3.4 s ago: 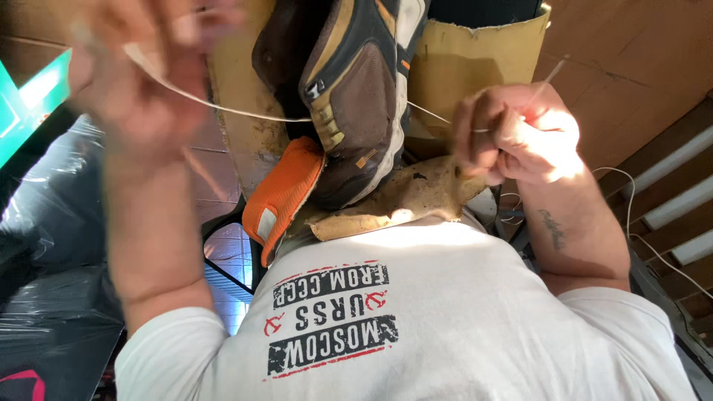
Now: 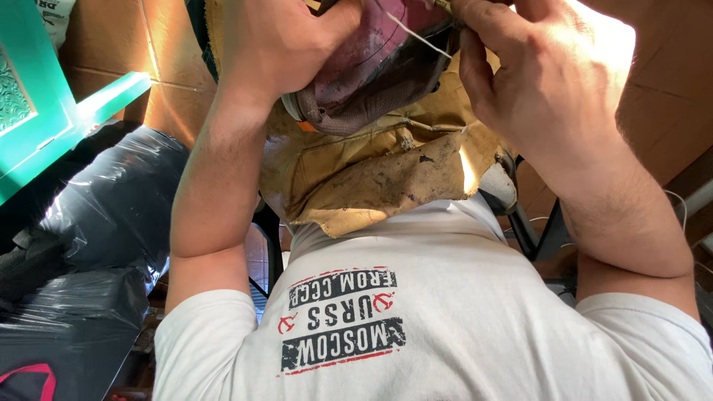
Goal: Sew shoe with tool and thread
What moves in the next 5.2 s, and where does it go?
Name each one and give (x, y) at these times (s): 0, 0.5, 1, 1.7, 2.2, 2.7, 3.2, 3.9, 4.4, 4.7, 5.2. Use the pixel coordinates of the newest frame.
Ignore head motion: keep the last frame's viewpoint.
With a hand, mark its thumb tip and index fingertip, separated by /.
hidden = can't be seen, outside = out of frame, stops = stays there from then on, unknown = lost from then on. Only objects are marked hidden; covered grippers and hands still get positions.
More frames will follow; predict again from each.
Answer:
brown hiking boot with orange tongue: hidden hidden (367, 63) (440, 32) (442, 29) (442, 20) (457, 20) (456, 22) (453, 30) (442, 57) (420, 52)
white sewing thread: (418, 37) (418, 37) (418, 37) (418, 37) (418, 37) (418, 37) (418, 37) (418, 37) (418, 37) (418, 37) (305, 28)
stitching awl: (443, 6) (444, 8) (455, 40) (468, 79) (467, 73) hidden hidden hidden hidden hidden hidden
right hand: (473, 32)/(455, 4) (471, 34)/(451, 5) (469, 38)/outside (467, 101)/(468, 71) (455, 100)/(460, 71) (449, 103)/(452, 78) (447, 110)/(450, 92) (451, 112)/(450, 110) (445, 105)/(445, 98) (447, 105)/(448, 78) (438, 92)/(438, 70)

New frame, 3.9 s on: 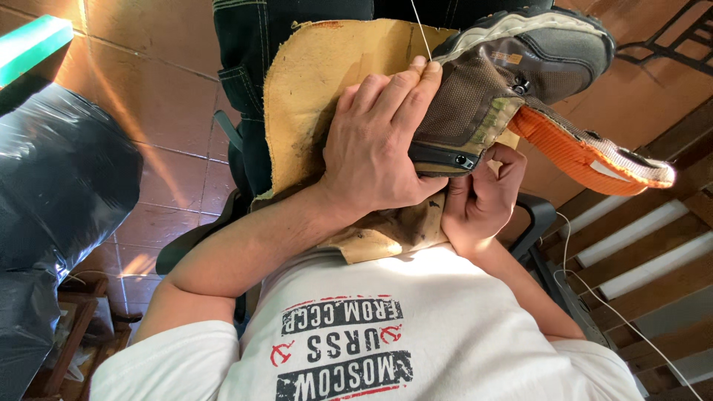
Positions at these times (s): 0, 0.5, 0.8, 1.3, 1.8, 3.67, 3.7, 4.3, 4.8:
brown hiking boot with orange tongue: (490, 89) (490, 100) (462, 111) (449, 107) (448, 104) (447, 112) (446, 112) (458, 104) (440, 94)
white sewing thread: (422, 29) (422, 29) (422, 29) (341, 59) (390, 75) hidden hidden hidden (455, 135)
left hand: (454, 166)/(438, 65) (468, 185)/(438, 76) (398, 53)/(429, 4) (295, 44)/(279, 48) (339, 30)/(334, 55) unknown
right hand: (465, 164)/(461, 159) (467, 160)/(461, 150) (468, 160)/(468, 133) (463, 148)/(462, 125) (462, 145)/(462, 125) (462, 148)/(466, 139) (461, 148)/(465, 138) (465, 142)/(473, 120) (461, 125)/(462, 91)

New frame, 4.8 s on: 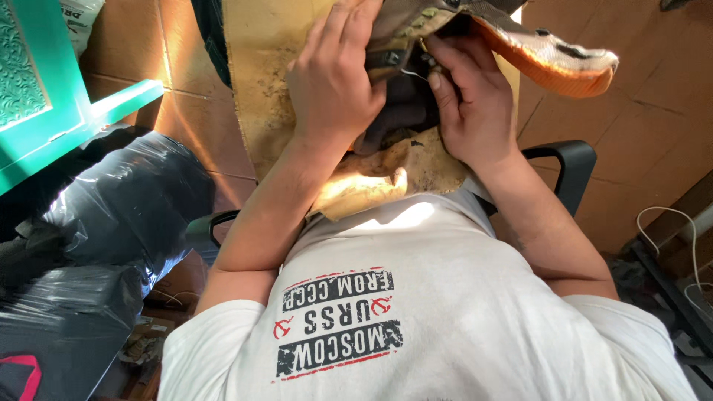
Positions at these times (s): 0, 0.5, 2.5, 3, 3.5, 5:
brown hiking boot with orange tongue: (412, 50) (391, 54) (513, 79) (453, 64) (480, 4) (406, 44)
white sewing thread: (413, 75) (419, 67) hidden (464, 80) hidden (445, 105)
stitching awl: (430, 60) (460, 128) hidden hidden hidden hidden
left hand: (375, 64)/outside (352, 25)/(341, 7) (486, 107)/(464, 14) outside/(445, 7) (514, 101)/(476, 103) (392, 23)/(387, 27)
right hand: (438, 77)/(431, 41) (472, 148)/(465, 120) unknown

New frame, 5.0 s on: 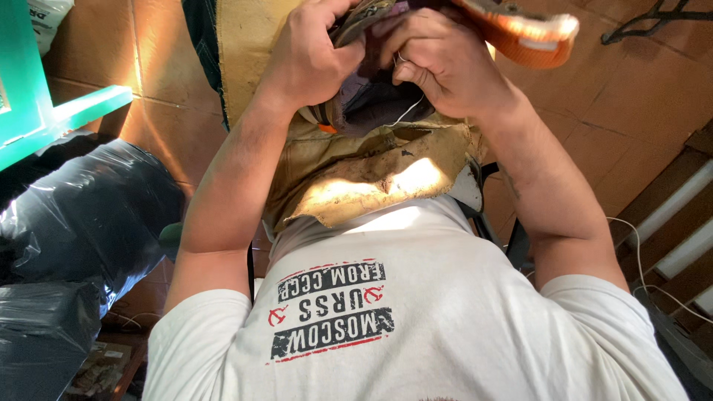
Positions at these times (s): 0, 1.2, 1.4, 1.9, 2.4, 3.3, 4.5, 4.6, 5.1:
brown hiking boot with orange tongue: (373, 56) (401, 30) (400, 37) (387, 32) (385, 34) (387, 36) (395, 7) stops
white sewing thread: (408, 109) (402, 64) (408, 77) (388, 85) (396, 81) (387, 83) (465, 61) (451, 37) (411, 47)
left hand: (360, 38)/(356, 41) (386, 31)/(387, 38) (383, 42)/(390, 42) (388, 60)/(390, 50) (409, 75)/(399, 57) (361, 44)/(378, 16) (379, 71)/(370, 72) (375, 77)/(368, 78) (342, 61)/(339, 85)
right hand: (399, 69)/(392, 69) (400, 71)/(419, 81) (444, 55)/(426, 63) (381, 42)/(377, 34) (383, 33)/(386, 33) (405, 20)/(400, 39) (431, 65)/(441, 53) (433, 59)/(440, 46) (425, 30)/(411, 25)

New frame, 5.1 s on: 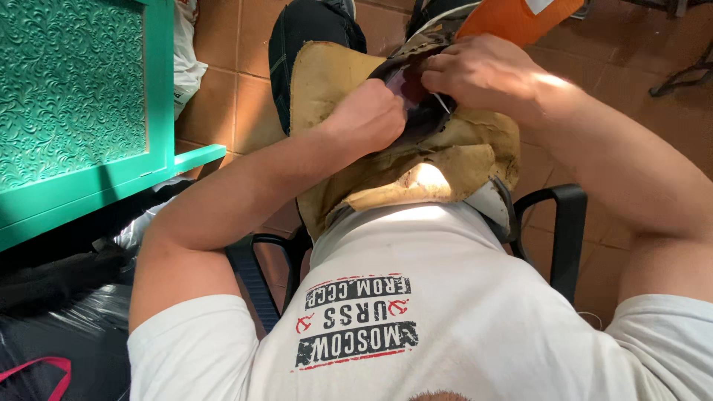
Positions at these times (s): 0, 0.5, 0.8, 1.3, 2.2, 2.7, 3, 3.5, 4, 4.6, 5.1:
brown hiking boot with orange tongue: (421, 78) (421, 80) (418, 81) (419, 80) (441, 85) (446, 98) (450, 94) (429, 80) stops
white sewing thread: (440, 101) (416, 98) (413, 96) hidden hidden hidden hidden (463, 98) (434, 120) hidden hidden
left hand: (385, 115)/(383, 133) (394, 117)/(398, 129) (387, 119)/(391, 132) (407, 130)/(413, 132) (419, 147)/(422, 149) (426, 164)/(431, 162) (427, 152)/(426, 161) (427, 131)/(416, 136) (436, 122)/(420, 117) (395, 105)/(429, 74) (403, 99)/(430, 76)
right hand: (450, 88)/(438, 84) (447, 77)/(443, 85) (436, 83)/(437, 86) (449, 89)/(446, 94) (446, 124)/(439, 126) (462, 144)/(455, 148) (466, 143)/(459, 149) (457, 101)/(453, 97) (434, 114)/(430, 111) (430, 113)/(429, 101) (427, 129)/(418, 105)

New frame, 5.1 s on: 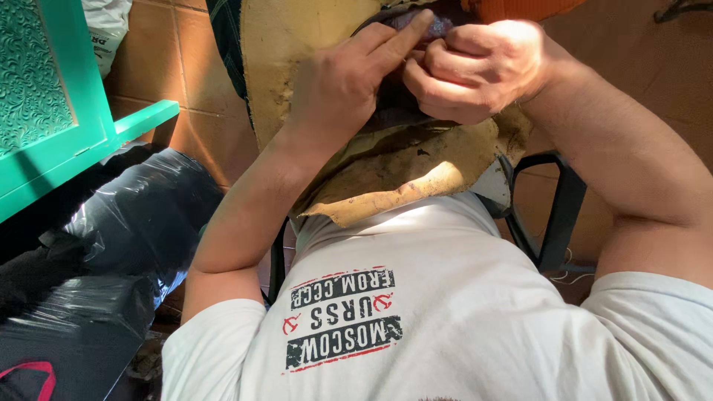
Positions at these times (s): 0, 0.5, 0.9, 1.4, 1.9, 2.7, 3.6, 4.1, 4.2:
brown hiking boot with orange tongue: (401, 61) (401, 61) (401, 61) (418, 58) (414, 57) (398, 48) (400, 56) stops
white sewing thread: hidden (372, 53) (408, 62) (405, 43) hidden hidden hidden hidden hidden
left hand: (385, 54)/(421, 21) (303, 73)/(300, 83) (401, 81)/(391, 96) (373, 61)/(383, 64) (359, 72)/(361, 94) (341, 89)/(356, 113) (352, 83)/(363, 105) (350, 89)/(360, 109) (337, 89)/(353, 115)
right hand: (418, 99)/(405, 65) (441, 39)/(437, 44) (434, 97)/(421, 98) (443, 45)/(423, 42) (438, 53)/(409, 38) (440, 52)/(443, 71) (449, 47)/(448, 71) (460, 45)/(444, 49) (469, 42)/(453, 59)

